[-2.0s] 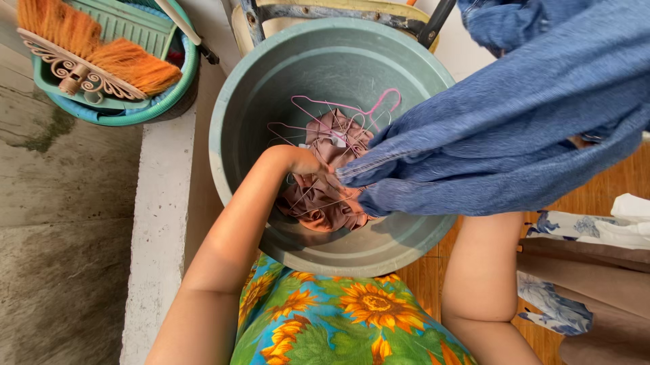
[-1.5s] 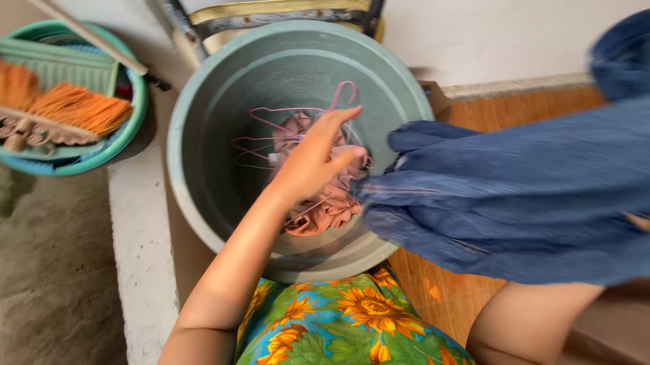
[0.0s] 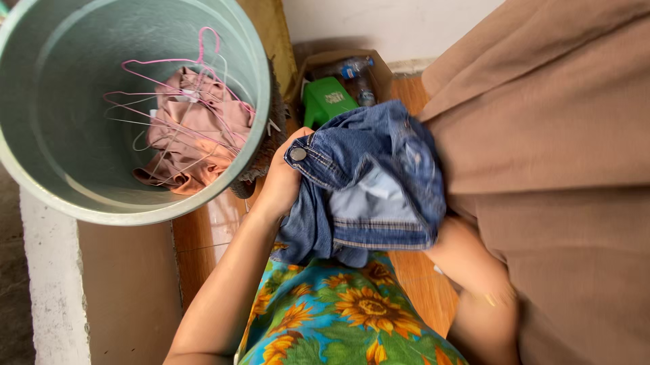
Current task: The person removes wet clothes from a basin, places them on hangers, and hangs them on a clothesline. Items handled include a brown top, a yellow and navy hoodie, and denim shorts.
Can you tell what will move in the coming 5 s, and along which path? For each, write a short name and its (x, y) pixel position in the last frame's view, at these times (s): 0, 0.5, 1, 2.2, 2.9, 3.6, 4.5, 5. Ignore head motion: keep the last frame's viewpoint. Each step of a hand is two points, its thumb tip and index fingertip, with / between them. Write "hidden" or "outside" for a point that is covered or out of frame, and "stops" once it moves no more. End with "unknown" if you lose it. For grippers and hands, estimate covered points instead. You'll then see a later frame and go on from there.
blue denim jeans: (361, 182) (320, 214) (376, 209) (318, 225) (314, 228) (335, 220) (338, 198) (210, 209)
left hand: (316, 147)/(321, 148) (322, 152)/(330, 157) (338, 184)/(339, 163) (305, 171)/(302, 171) (317, 179)/(321, 177) (329, 200)/(337, 188) (256, 214)/(261, 193) (141, 202)/(164, 195)
right hand: (426, 226)/(418, 213) (342, 189)/(342, 156) (405, 165)/(399, 148) (354, 206)/(341, 192) (336, 203)/(325, 196) (344, 183)/(346, 174) (384, 147)/(384, 128) (239, 160)/(221, 143)

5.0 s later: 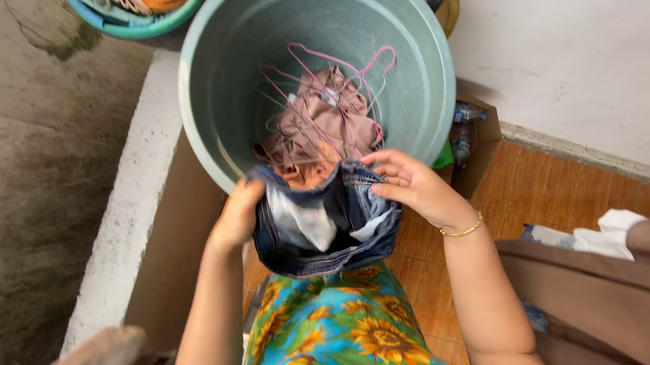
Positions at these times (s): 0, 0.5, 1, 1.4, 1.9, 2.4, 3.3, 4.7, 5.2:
blue denim jeans: (323, 221) (266, 238) (203, 202) (207, 207) (269, 217) (378, 222) (391, 250) (317, 252) (351, 241)
silver wire hanger: (310, 147) (310, 147) (310, 147) (293, 140) (446, 158) (526, 275) (421, 244) (343, 236) (313, 207)
left hand: (263, 183)/(279, 182) (230, 212)/(257, 221) (159, 176)/(187, 195) (171, 175)/(209, 185) (244, 225)/(265, 164) (353, 184)/(357, 157) (362, 202)/(378, 178) (337, 224)/(343, 209) (313, 220)/(308, 205)
right hand: (377, 194)/(366, 169) (332, 153)/(323, 156) (336, 157)/(328, 154) (286, 144)/(278, 137) (469, 161)/(458, 150) (562, 274)/(544, 267) (476, 235)/(462, 233) (354, 230)/(356, 215) (431, 220)/(439, 211)

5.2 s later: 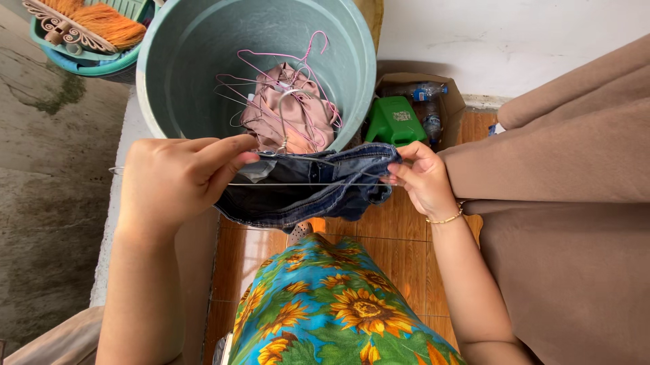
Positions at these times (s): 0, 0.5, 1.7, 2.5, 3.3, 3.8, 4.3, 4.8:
blue denim jeans: (310, 188) (307, 190) (269, 212) (334, 198) (342, 169) (335, 166) (335, 168) (342, 160)
silver wire hanger: (274, 167) (272, 166) (274, 166) (300, 176) (297, 142) (300, 151) (296, 146) (307, 142)
left hand: (254, 155)/(249, 144) (248, 150)/(243, 144) (241, 154)/(230, 158) (271, 163)/(255, 168) (270, 140)/(244, 157) (272, 144)/(245, 160) (275, 135)/(250, 152) (288, 145)/(267, 155)
right hand: (392, 166)/(397, 156) (412, 160)/(411, 162) (314, 211)/(319, 204) (416, 151)/(411, 151) (438, 125)/(426, 125) (439, 113)/(423, 115) (427, 127)/(419, 116) (434, 117)/(425, 113)

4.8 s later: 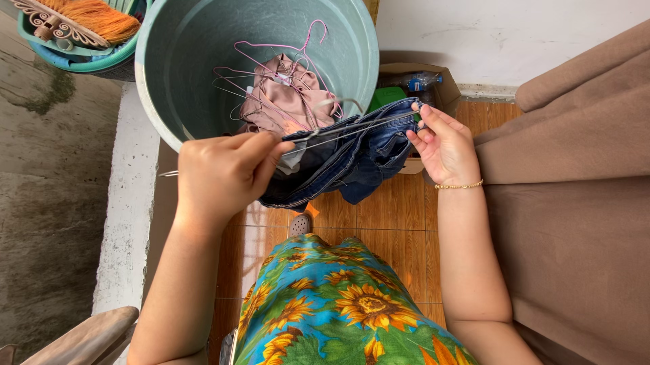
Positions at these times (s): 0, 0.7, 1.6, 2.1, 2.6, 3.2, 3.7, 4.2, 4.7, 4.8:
blue denim jeans: (340, 157) (352, 162) (359, 189) (324, 180) (350, 207) (574, 357) hidden outside (518, 100) (518, 100)
silver wire hanger: (305, 140) (325, 182) (356, 168) (359, 129) (419, 165) hidden hidden hidden hidden hidden
left hand: (287, 142)/(266, 152) (310, 199)/(302, 200) (286, 165)/(285, 173) (336, 110)/(326, 125) (412, 196)/(420, 202) unknown
right hand: (428, 112)/(419, 109) (463, 114)/(449, 115) (458, 162)/(465, 157) (411, 124)/(425, 97) (430, 115)/(406, 95) unknown

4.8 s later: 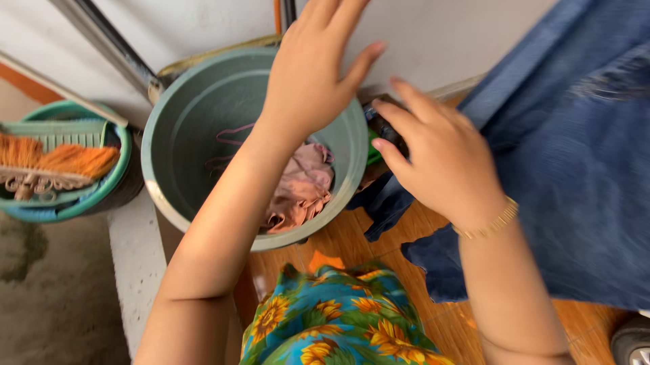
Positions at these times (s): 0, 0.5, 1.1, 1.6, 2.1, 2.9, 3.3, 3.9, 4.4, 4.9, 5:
dusty pink garment: (300, 188) (300, 188) (277, 173) (255, 152) (183, 134) (250, 85) (274, 152) (237, 165) (239, 171) (269, 188) (266, 183)
pink wire hanger: (239, 133) (239, 133) (232, 68) (240, 48) (258, 120) (262, 126) (263, 129) (263, 129) (296, 156) (293, 138) (289, 140)
left hand: (372, 56)/(363, 9) (279, 203)/(273, 214) (256, 160)/(260, 163) (227, 143)/(224, 147) (70, 140)/(95, 144) (101, 92)/(110, 66) (244, 151)/(252, 142) (235, 184)/(220, 195) (225, 192)/(215, 198) (257, 160)/(246, 149) (257, 148)/(250, 149)
right hand: (379, 142)/(381, 107) (304, 156)/(323, 139) (274, 94)/(269, 100) (289, 83)/(281, 77) (277, 142)/(287, 130) (339, 6)/(337, 19) (302, 112)/(305, 121) (260, 154)/(254, 144) (295, 161)/(299, 160) (304, 116)/(299, 116) (306, 113)/(304, 114)

